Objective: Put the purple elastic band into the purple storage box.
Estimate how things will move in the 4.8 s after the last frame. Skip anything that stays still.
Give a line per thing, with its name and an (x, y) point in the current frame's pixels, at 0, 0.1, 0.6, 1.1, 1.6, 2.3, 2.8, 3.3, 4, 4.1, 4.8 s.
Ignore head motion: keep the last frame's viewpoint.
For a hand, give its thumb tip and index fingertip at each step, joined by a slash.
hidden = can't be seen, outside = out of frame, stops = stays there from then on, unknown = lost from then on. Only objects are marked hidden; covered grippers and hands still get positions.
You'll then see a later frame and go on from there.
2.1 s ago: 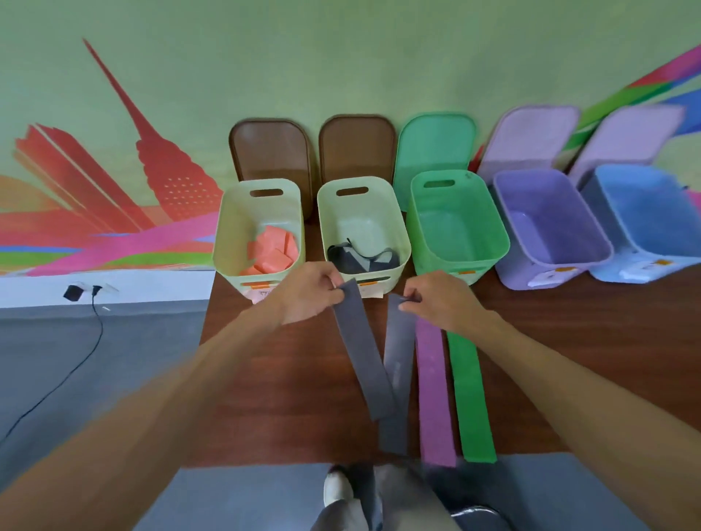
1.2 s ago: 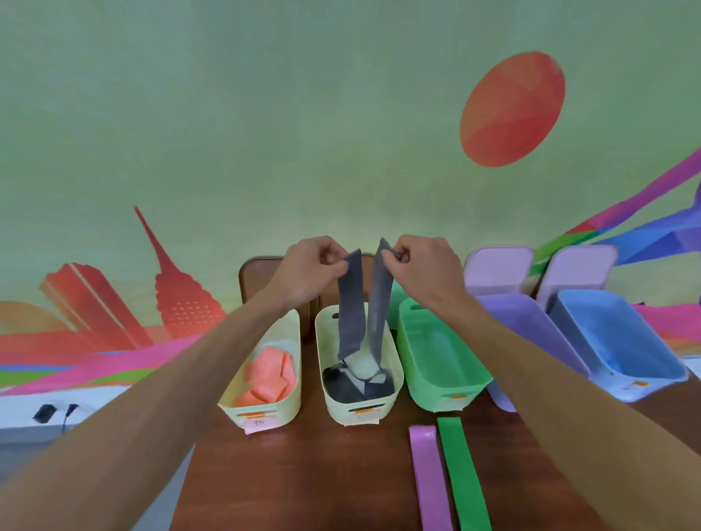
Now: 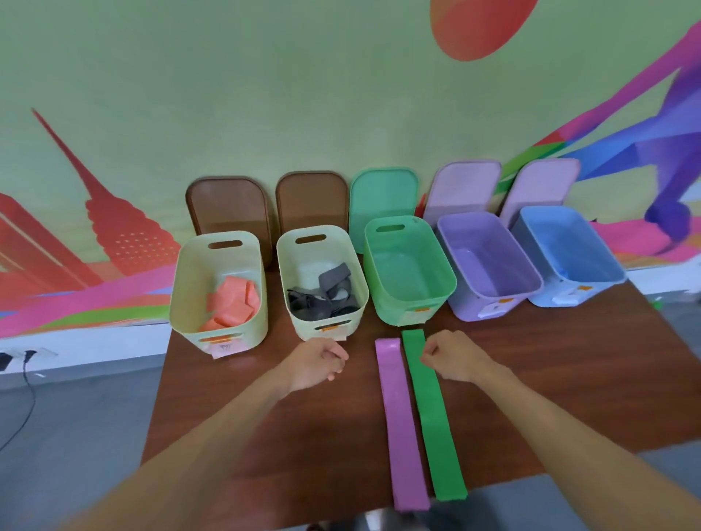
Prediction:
purple elastic band: (400, 419) (400, 419) (400, 419) (403, 415) (404, 415) (406, 404) (406, 376) (480, 262) (531, 186) (518, 202) (478, 279)
purple elastic band: hidden hidden hidden hidden (383, 365) (402, 398) (412, 387) (493, 286) (537, 204) (532, 214) (482, 271)
left hand: (339, 362)/(347, 361) (347, 370)/(355, 368) (383, 353)/(383, 334) (395, 346)/(390, 342) (382, 343)/(378, 341) (392, 320)/(389, 322) (404, 301)/(399, 302) (494, 213)/(486, 212) (554, 142)/(543, 144) (544, 161)/(533, 164) (469, 249)/(469, 249)
right hand: (426, 357)/(436, 369) (432, 359)/(437, 369) (456, 346)/(455, 353) (454, 349)/(449, 356) (398, 348)/(392, 335) (413, 328)/(413, 331) (433, 331)/(441, 342) (521, 250)/(549, 257) (580, 149)/(579, 163) (567, 163)/(564, 178) (519, 246)/(513, 246)

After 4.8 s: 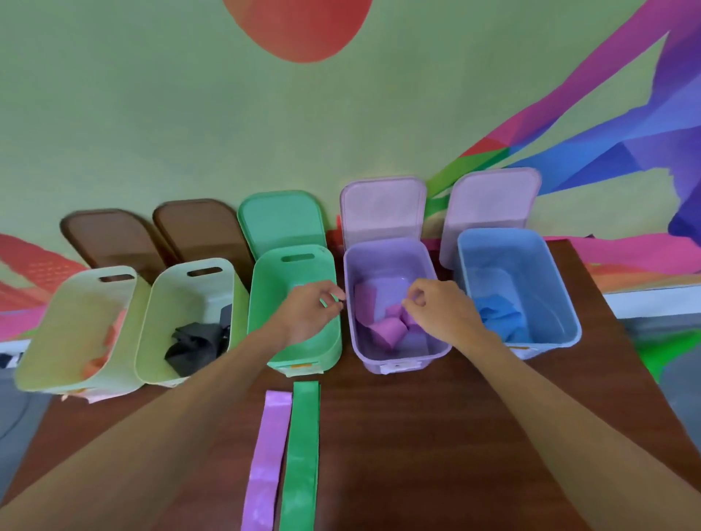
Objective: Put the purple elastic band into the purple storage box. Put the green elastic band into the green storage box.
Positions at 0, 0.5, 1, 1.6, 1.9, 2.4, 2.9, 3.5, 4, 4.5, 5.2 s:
purple elastic band: (266, 464) (266, 464) (266, 464) (229, 494) (227, 500) (236, 495) (229, 496) (178, 425) (227, 317) (357, 210) (375, 299)
purple elastic band: hidden hidden hidden hidden hidden hidden (292, 447) (259, 448) (318, 315) (388, 228) (398, 324)
left hand: (339, 303)/(343, 301) (264, 387)/(269, 388) (266, 407)/(277, 387) (252, 403)/(253, 400) (244, 409)/(244, 407) (248, 412)/(249, 411) (210, 412)/(216, 402) (171, 363)/(180, 359) (204, 239)/(214, 238) (315, 150)/(331, 142) (362, 294)/(374, 287)
right hand: (409, 299)/(407, 296) (308, 376)/(312, 377) (318, 409)/(320, 409) (282, 401)/(283, 398) (281, 400)/(280, 401) (266, 390)/(280, 404) (264, 405)/(273, 387) (231, 381)/(239, 383) (284, 266)/(285, 263) (389, 160)/(392, 164) (430, 284)/(424, 280)

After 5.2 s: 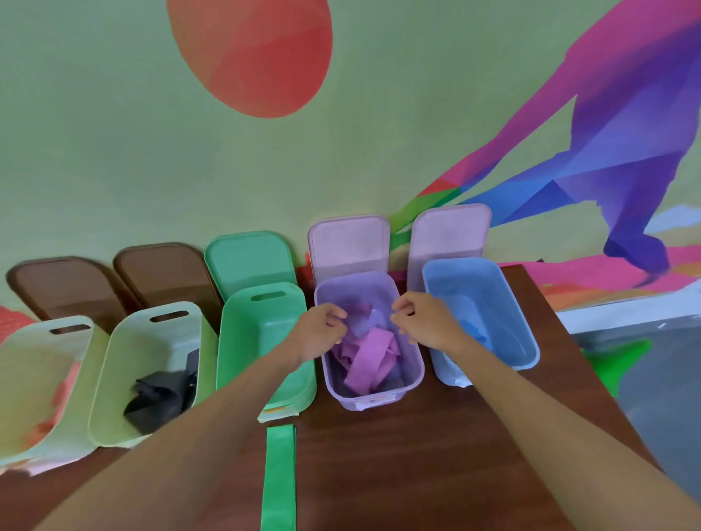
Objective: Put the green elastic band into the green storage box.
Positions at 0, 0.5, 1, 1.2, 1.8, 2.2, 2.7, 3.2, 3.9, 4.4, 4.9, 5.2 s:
green elastic band: (279, 482) (279, 482) (279, 482) (279, 482) outside outside outside outside (188, 405) (217, 315) (256, 358) (258, 378)
green elastic band: hidden hidden hidden hidden hidden hidden (290, 456) (292, 505) (294, 365) (277, 291) (290, 351) (292, 376)
left hand: (332, 331)/(344, 323) (273, 408)/(285, 405) (262, 446)/(267, 429) (270, 434)/(273, 416) (264, 436)/(271, 428) (264, 445)/(266, 441) (234, 475)/(245, 465) (216, 455)/(217, 454) (178, 317)/(185, 322) (194, 268)/(198, 274) (235, 335)/(232, 329) (228, 385)/(240, 382)
right hand: (397, 318)/(391, 314) (328, 399)/(325, 400) (322, 456)/(324, 457) (332, 458)/(332, 460) (313, 460)/(311, 457) (304, 442)/(302, 435) (281, 440)/(284, 430) (290, 438)/(288, 435) (269, 311)/(279, 308) (258, 250)/(262, 249) (278, 327)/(281, 317) (299, 362)/(297, 370)

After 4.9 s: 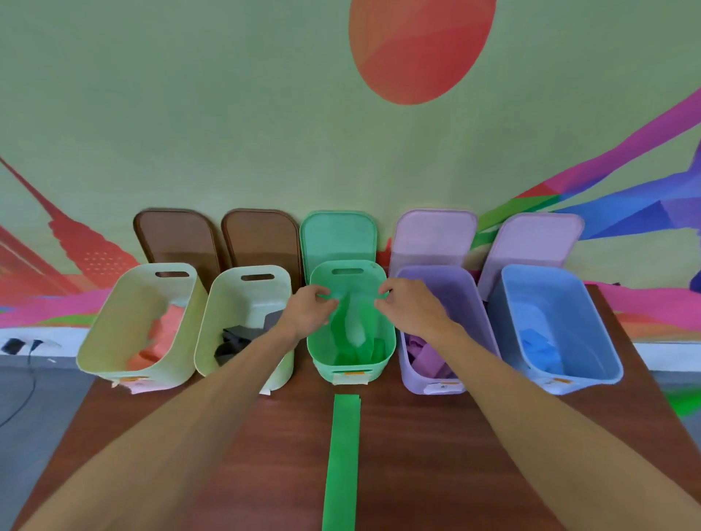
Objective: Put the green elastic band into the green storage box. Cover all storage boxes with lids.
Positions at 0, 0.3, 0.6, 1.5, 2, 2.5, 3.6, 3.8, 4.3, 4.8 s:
green elastic band: (341, 326) (337, 346) (337, 346) (337, 346) (337, 346) (337, 346) (337, 346) (337, 346) hidden hidden
green elastic band: (369, 326) (368, 350) (368, 350) (368, 350) (368, 350) (368, 350) (368, 350) (368, 350) hidden hidden
green elastic band: (343, 465) (343, 465) (343, 465) (341, 486) (325, 502) (309, 454) (332, 260) (334, 286) (345, 327) hidden
green elastic band: hidden hidden hidden hidden (347, 443) (342, 472) (365, 250) (365, 278) (373, 331) hidden
left hand: (335, 300)/(329, 295) (324, 344)/(333, 344) (328, 406)/(335, 406) (346, 410)/(345, 409) (318, 430)/(318, 421) (311, 384)/(293, 393) (337, 211)/(329, 215) (340, 245)/(329, 250) (320, 313)/(322, 315) (220, 335)/(226, 340)
right hand: (380, 299)/(378, 291) (393, 335)/(387, 342) (371, 383)/(372, 384) (391, 420)/(386, 420) (347, 419)/(351, 395) (360, 397)/(366, 397) (374, 202)/(386, 217) (366, 232)/(378, 244) (400, 307)/(401, 322) (315, 317)/(310, 324)

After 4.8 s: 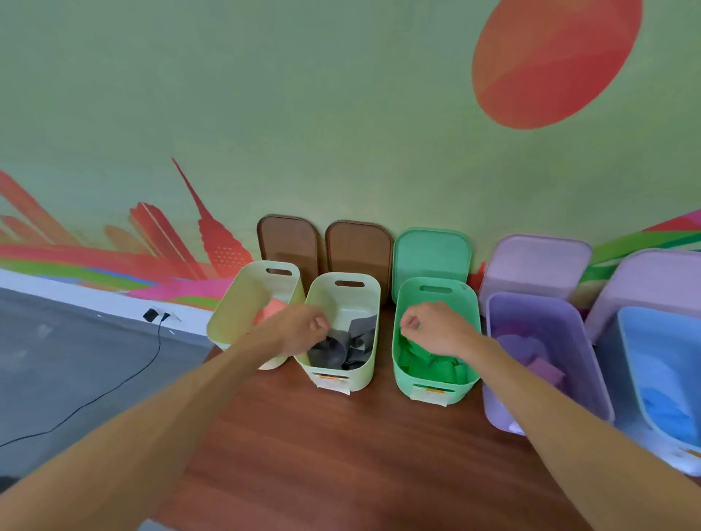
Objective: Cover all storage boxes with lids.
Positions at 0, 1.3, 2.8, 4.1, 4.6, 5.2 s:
brown lid: (290, 244) (283, 240) (256, 289) (255, 305) stops
left hand: (323, 327)/(326, 333) (257, 222)/(259, 214) (213, 310)/(215, 305) (203, 335)/(209, 326) (231, 277)/(237, 273) (327, 234)/(329, 218)
right hand: (407, 326)/(401, 332) (295, 222)/(306, 217) (259, 314)/(275, 316) (255, 334)/(275, 332) (305, 284)/(317, 288) (380, 232)/(388, 230)

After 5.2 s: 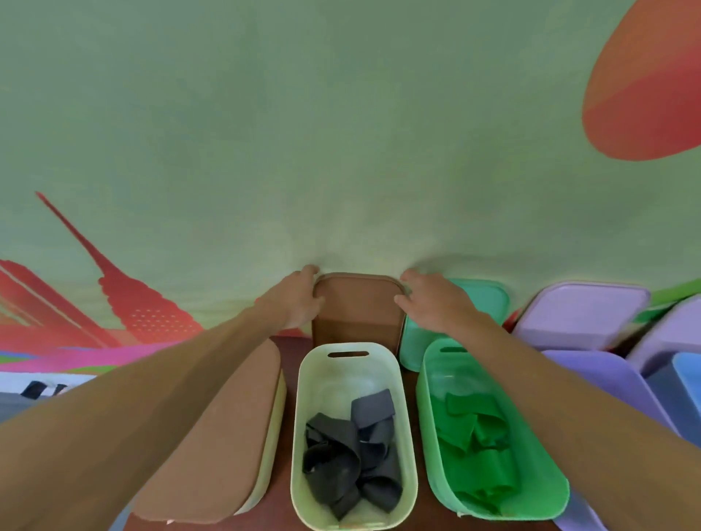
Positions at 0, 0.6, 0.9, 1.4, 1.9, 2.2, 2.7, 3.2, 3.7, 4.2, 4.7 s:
brown lid: (358, 311) (356, 329) (347, 361) (355, 415) (352, 423) (351, 427) (351, 434) stops
green lid: (466, 307) (466, 307) (466, 307) (466, 307) (466, 307) (466, 307) (466, 307) (466, 307) (462, 315) (488, 356) (495, 406)
left hand: (320, 296)/(315, 269) (311, 300)/(312, 320) (299, 373)/(291, 379) (305, 467)/(297, 468) (320, 492)/(292, 470) (315, 500)/(288, 471) (307, 464)/(286, 433) (413, 328)/(396, 326) (443, 286)/(421, 289) (463, 352)/(448, 359) (477, 470)/(460, 458)
right hand: (398, 291)/(404, 283) (399, 308)/(399, 327) (393, 353)/(401, 354) (384, 473)/(402, 441) (390, 490)/(406, 458) (388, 497)/(405, 457) (398, 468)/(415, 446) (519, 327)/(528, 324) (509, 285)/(509, 294) (546, 351)/(547, 356) (573, 469)/(572, 468)

